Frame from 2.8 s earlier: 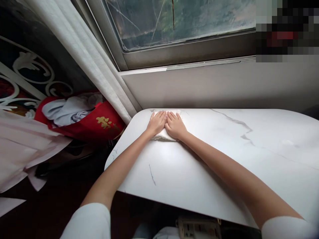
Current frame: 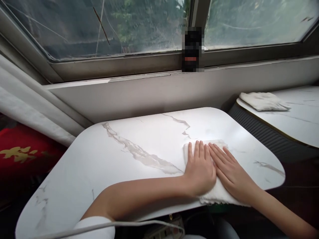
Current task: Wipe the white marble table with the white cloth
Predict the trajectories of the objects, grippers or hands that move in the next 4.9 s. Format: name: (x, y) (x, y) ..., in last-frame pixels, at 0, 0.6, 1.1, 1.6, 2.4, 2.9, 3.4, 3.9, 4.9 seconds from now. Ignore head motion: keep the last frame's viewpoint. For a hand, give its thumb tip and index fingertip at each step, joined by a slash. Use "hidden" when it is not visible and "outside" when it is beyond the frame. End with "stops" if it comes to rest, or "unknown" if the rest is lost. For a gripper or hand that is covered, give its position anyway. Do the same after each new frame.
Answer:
folded white wiping cloth: (212, 173) (194, 122) (246, 172) (221, 125) (236, 178) (196, 124) (199, 146) (182, 152) (163, 194)
left hand: (215, 163)/(208, 146) (193, 114)/(191, 110) (248, 162)/(239, 145) (219, 116)/(214, 111) (240, 172)/(235, 152) (195, 116)/(194, 111) (197, 131)/(195, 123) (182, 138)/(180, 130) (167, 181)/(168, 161)
right hand: (214, 165)/(207, 147) (196, 116)/(191, 110) (251, 165)/(239, 147) (220, 117)/(213, 112) (241, 178)/(239, 155) (198, 118)/(193, 112) (199, 136)/(194, 124) (183, 145)/(178, 131) (164, 192)/(159, 167)

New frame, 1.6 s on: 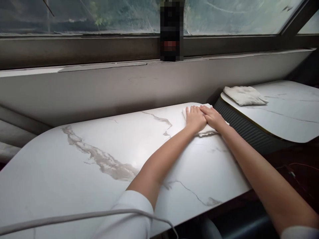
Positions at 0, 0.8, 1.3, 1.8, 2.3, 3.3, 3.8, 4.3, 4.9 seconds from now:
folded white wiping cloth: (204, 122) (218, 185) (179, 122) (181, 148) (161, 158) (132, 219) (123, 132) (119, 147) (95, 180)
left hand: (202, 113)/(198, 107) (222, 178)/(217, 155) (178, 114)/(177, 108) (179, 132)/(177, 122) (160, 142)/(160, 132) (137, 202)/(142, 173) (120, 120)/(122, 114) (118, 134)/(121, 125) (95, 165)/(99, 149)
right hand: (204, 114)/(197, 108) (222, 184)/(220, 161) (180, 116)/(176, 109) (181, 137)/(176, 123) (162, 150)/(156, 134) (134, 216)/(128, 185) (118, 127)/(122, 115) (116, 143)/(118, 127) (87, 180)/(90, 154)

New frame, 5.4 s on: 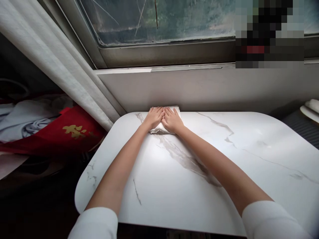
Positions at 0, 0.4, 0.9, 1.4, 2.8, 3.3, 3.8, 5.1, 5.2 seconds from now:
folded white wiping cloth: (162, 122) (152, 171) (137, 149) (132, 125) (147, 133) (174, 196) (180, 123) (207, 125) (214, 134)
left hand: (163, 113)/(164, 109) (151, 153)/(157, 141) (135, 138)/(139, 127) (128, 116)/(132, 112) (145, 123)/(148, 117) (172, 180)/(176, 159) (180, 112)/(180, 108) (209, 117)/(206, 111) (216, 124)/(212, 117)
right hand: (162, 118)/(163, 109) (146, 172)/(150, 150) (138, 139)/(140, 128) (128, 121)/(131, 112) (147, 127)/(148, 117) (173, 190)/(171, 162) (182, 116)/(182, 109) (211, 119)/(208, 111) (217, 126)/(213, 118)

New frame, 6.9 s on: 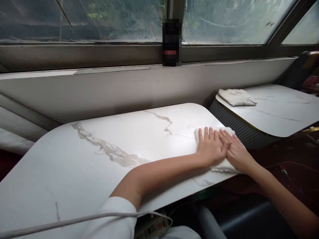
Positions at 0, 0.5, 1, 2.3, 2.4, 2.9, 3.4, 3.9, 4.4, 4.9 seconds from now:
folded white wiping cloth: (220, 151) (192, 114) (215, 142) (173, 127) (175, 141) (157, 157) (147, 119) (137, 189) (121, 136) (119, 140)
left hand: (232, 143)/(217, 131) (194, 104)/(189, 103) (225, 135)/(214, 124) (174, 117)/(173, 113) (179, 130)/(175, 123) (155, 146)/(155, 133) (143, 112)/(144, 106) (137, 176)/(139, 155) (116, 129)/(120, 120) (114, 132)/(120, 123)
right hand: (222, 145)/(217, 131) (191, 108)/(188, 103) (218, 138)/(214, 125) (173, 123)/(172, 114) (175, 137)/(173, 123) (155, 153)/(151, 137) (146, 113)/(145, 106) (136, 182)/(130, 159) (119, 132)/(119, 121) (116, 135)/(119, 123)

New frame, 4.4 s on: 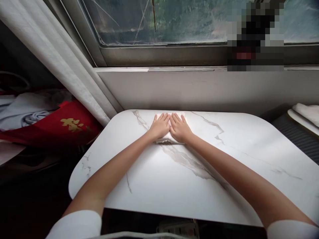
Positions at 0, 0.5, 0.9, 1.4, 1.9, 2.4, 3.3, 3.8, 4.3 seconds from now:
folded white wiping cloth: (169, 131) (168, 133) (151, 198) (147, 120) (136, 149) (112, 157) (113, 167) (138, 140) (155, 127)
left hand: (167, 123)/(170, 116) (166, 126)/(170, 118) (150, 189)/(156, 164) (146, 113)/(150, 109) (134, 137)/(141, 129) (110, 147)/(117, 135) (112, 158)/(119, 142) (138, 132)/(142, 123) (155, 119)/(157, 113)
right hand: (170, 126)/(170, 116) (168, 129)/(170, 119) (154, 199)/(147, 171) (146, 117)/(148, 108) (132, 144)/(137, 130) (103, 156)/(111, 138) (106, 168)/(112, 146) (135, 138)/(138, 125) (154, 124)/(156, 114)

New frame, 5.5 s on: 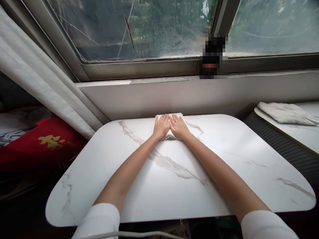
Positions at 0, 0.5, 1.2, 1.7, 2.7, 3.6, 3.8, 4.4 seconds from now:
folded white wiping cloth: (169, 128) (202, 202) (189, 123) (209, 152) (217, 127) (243, 138) (232, 125) (250, 152)
left hand: (168, 121)/(169, 115) (205, 194)/(203, 168) (188, 116)/(187, 111) (209, 144)/(204, 133) unknown
right hand: (171, 124)/(170, 116) (204, 198)/(200, 174) (190, 118)/(188, 112) (210, 146)/(204, 134) (217, 121)/(212, 116) (243, 129)/(234, 122) (231, 117)/(224, 113) (254, 146)/(246, 135)

